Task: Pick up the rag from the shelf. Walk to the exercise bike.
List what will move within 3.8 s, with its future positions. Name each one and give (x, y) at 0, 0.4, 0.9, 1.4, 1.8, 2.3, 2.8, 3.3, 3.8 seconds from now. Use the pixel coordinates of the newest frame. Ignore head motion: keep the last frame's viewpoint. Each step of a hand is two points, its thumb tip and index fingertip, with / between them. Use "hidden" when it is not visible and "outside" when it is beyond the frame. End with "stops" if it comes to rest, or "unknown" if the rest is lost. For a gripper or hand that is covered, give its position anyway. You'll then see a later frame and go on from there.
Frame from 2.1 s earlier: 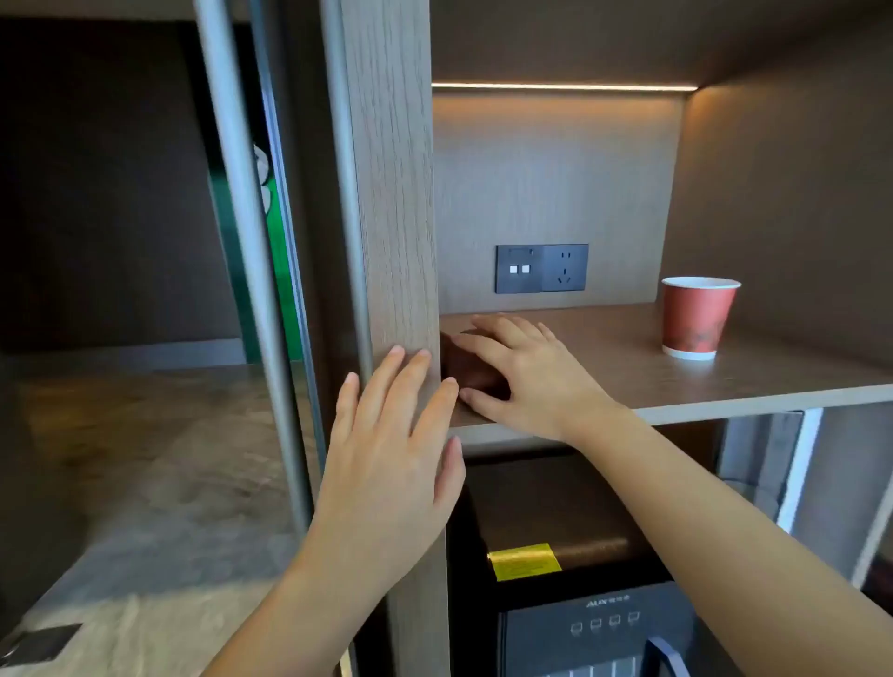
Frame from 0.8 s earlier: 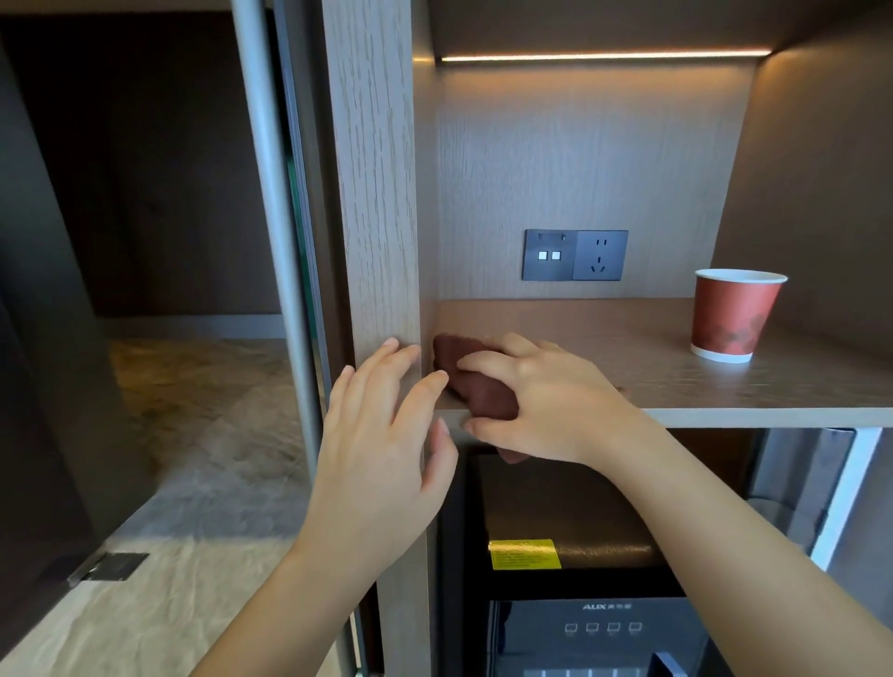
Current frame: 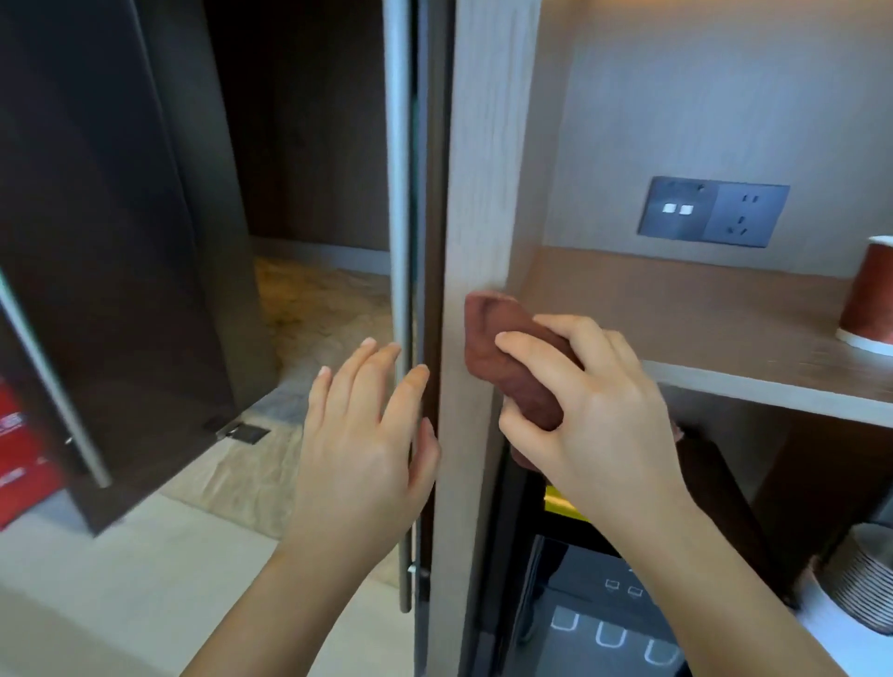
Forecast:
brown cloth rag: (513, 366) (211, 471) hidden hidden hidden hidden hidden hidden hidden
left hand: (418, 431)/(415, 381) (101, 565)/(89, 499) unknown
right hand: (511, 391)/(508, 338) (196, 507)/(191, 430) unknown

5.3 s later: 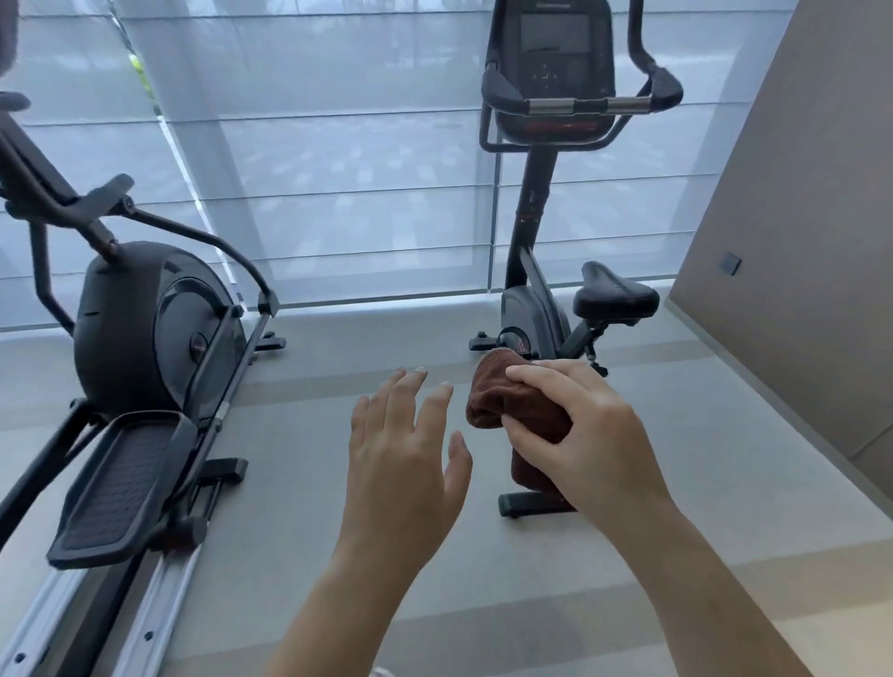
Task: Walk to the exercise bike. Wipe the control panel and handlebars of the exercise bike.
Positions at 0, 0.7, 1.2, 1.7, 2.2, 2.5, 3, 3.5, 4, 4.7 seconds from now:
brown cloth rag: (519, 408) (435, 218) (466, 158) (451, 124) (491, 70) (507, 82) (501, 79) (497, 78) (496, 74) (500, 83)
left hand: (449, 445)/(440, 397) (400, 246)/(398, 224) (440, 180)/(439, 163) (435, 138)/(436, 123) (470, 98)/(473, 85) (485, 100)/(487, 85) stops
right hand: (505, 423)/(505, 374) (427, 222)/(433, 200) (460, 163)/(464, 145) (446, 127)/(452, 113) (487, 72)/(495, 58) (500, 85)/(508, 72) (495, 82)/(495, 73) (494, 78)/(492, 73) (491, 77)/(489, 69) (495, 84)/(494, 77)

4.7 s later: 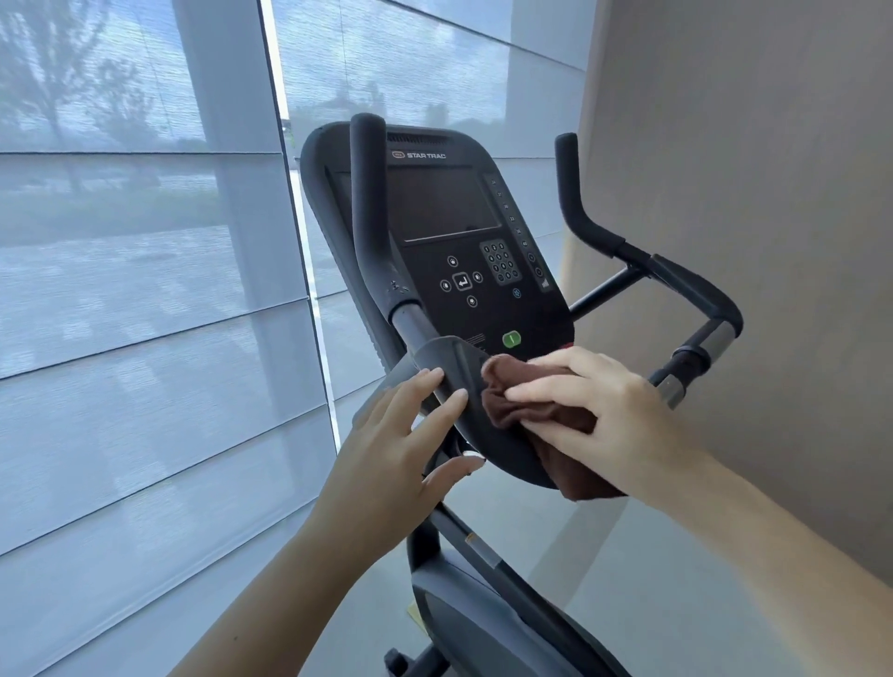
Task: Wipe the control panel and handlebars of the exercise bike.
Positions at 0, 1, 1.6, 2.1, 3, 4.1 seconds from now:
brown cloth rag: (544, 415) (586, 409) (547, 377) (556, 383) (560, 386) (469, 373)
left hand: (476, 456)/(453, 400) (486, 454)/(466, 408) (487, 453)/(467, 410) (486, 452)/(467, 410) (483, 455)/(467, 410) (398, 389)/(405, 358)
right hand: (520, 416)/(500, 389) (557, 414)/(538, 376) (508, 372)/(484, 344) (507, 365)/(480, 346) (516, 380)/(502, 367) (448, 353)/(449, 319)

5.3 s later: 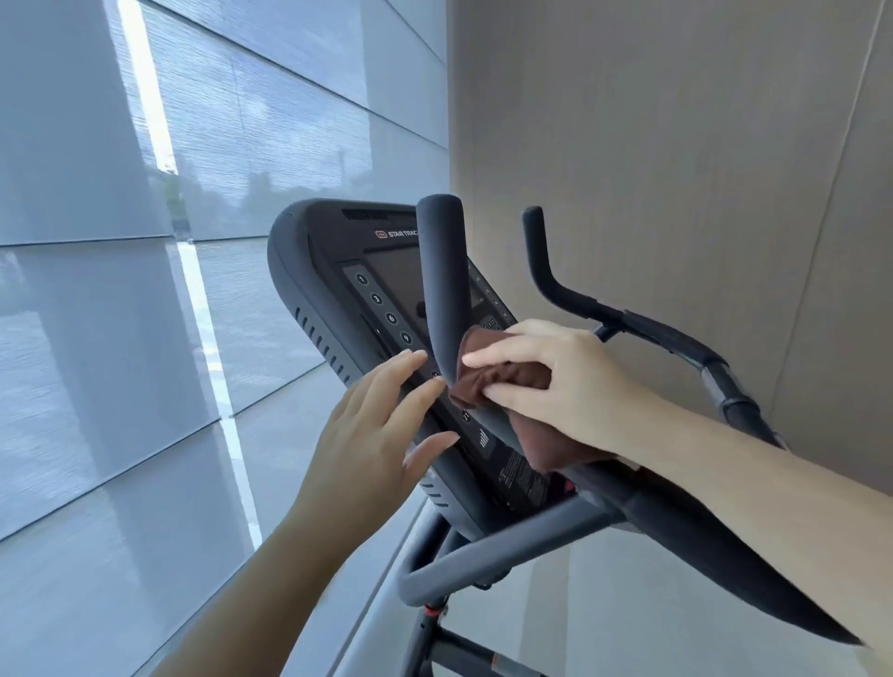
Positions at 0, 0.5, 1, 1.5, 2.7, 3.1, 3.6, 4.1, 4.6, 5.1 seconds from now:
brown cloth rag: (522, 391) (475, 242) (455, 221) (466, 252) (453, 294) (450, 288) (433, 311) (436, 347) (453, 375) (442, 357)
left hand: (449, 426)/(428, 385) (431, 351)/(420, 298) (442, 345)/(423, 284) (434, 340)/(430, 277) (377, 336)/(385, 326) (376, 333)/(385, 324) (367, 323)/(380, 313) (364, 326)/(379, 320) (368, 332)/(380, 327) (383, 337)/(398, 320)
right hand: (486, 390)/(459, 361) (459, 206)/(461, 165) (437, 197)/(447, 140) (441, 238)/(450, 176) (437, 282)/(444, 227) (434, 277)/(437, 219) (431, 310)/(426, 262) (439, 351)/(430, 302) (457, 384)/(445, 335) (442, 362)/(427, 301)

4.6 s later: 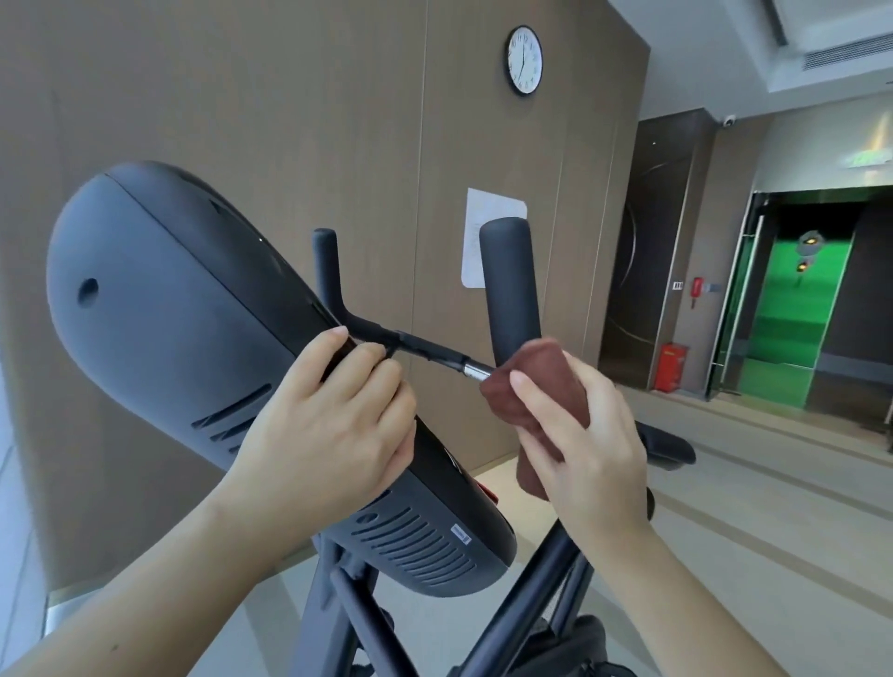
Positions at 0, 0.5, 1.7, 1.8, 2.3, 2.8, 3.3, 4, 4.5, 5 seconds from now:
brown cloth rag: (537, 405) (565, 385) (559, 283) (563, 277) (550, 279) (532, 319) (611, 406) (620, 424) (626, 436) (636, 427)
left hand: (401, 393)/(377, 384) (434, 391)/(426, 366) (535, 368)/(473, 287) (536, 370)/(478, 290) (544, 391)/(488, 307) (537, 411)/(498, 330) (550, 434)/(507, 369) unknown
right hand: (522, 416)/(520, 366) (530, 395)/(532, 330) (539, 255)/(542, 216) (543, 244)/(544, 203) (549, 245)/(525, 207) (533, 287)/(515, 259) (616, 420)/(575, 388) unknown

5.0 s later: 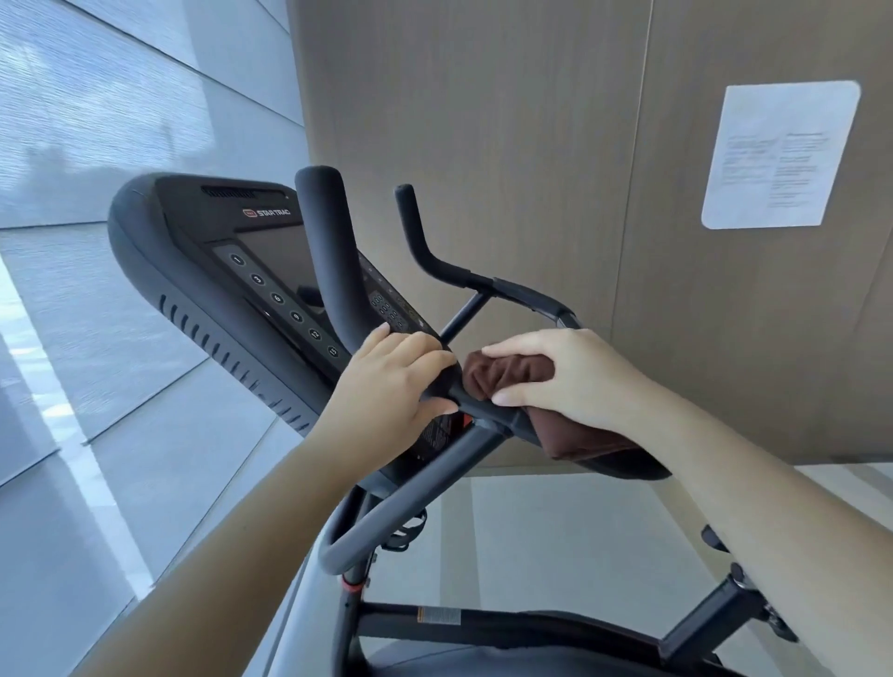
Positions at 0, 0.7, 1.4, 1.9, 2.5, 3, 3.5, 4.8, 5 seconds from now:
brown cloth rag: (534, 399) (613, 427) (639, 426) (641, 410) (633, 420) (609, 432) (548, 414) (663, 420) (672, 426)
left hand: (444, 407)/(442, 361) (517, 412)/(496, 387) (528, 432)/(504, 393) (533, 429)/(508, 391) (526, 422)/(508, 391) (518, 420)/(509, 390) (501, 425)/(497, 392) (662, 450)/(612, 430) (659, 443)/(614, 434)
right hand: (489, 391)/(475, 353) (576, 426)/(558, 398) (600, 434)/(583, 398) (602, 423)/(584, 394) (601, 427)/(586, 389) (589, 407)/(602, 374) (537, 406)/(547, 374) (646, 418)/(629, 394) (650, 421)/(632, 398)

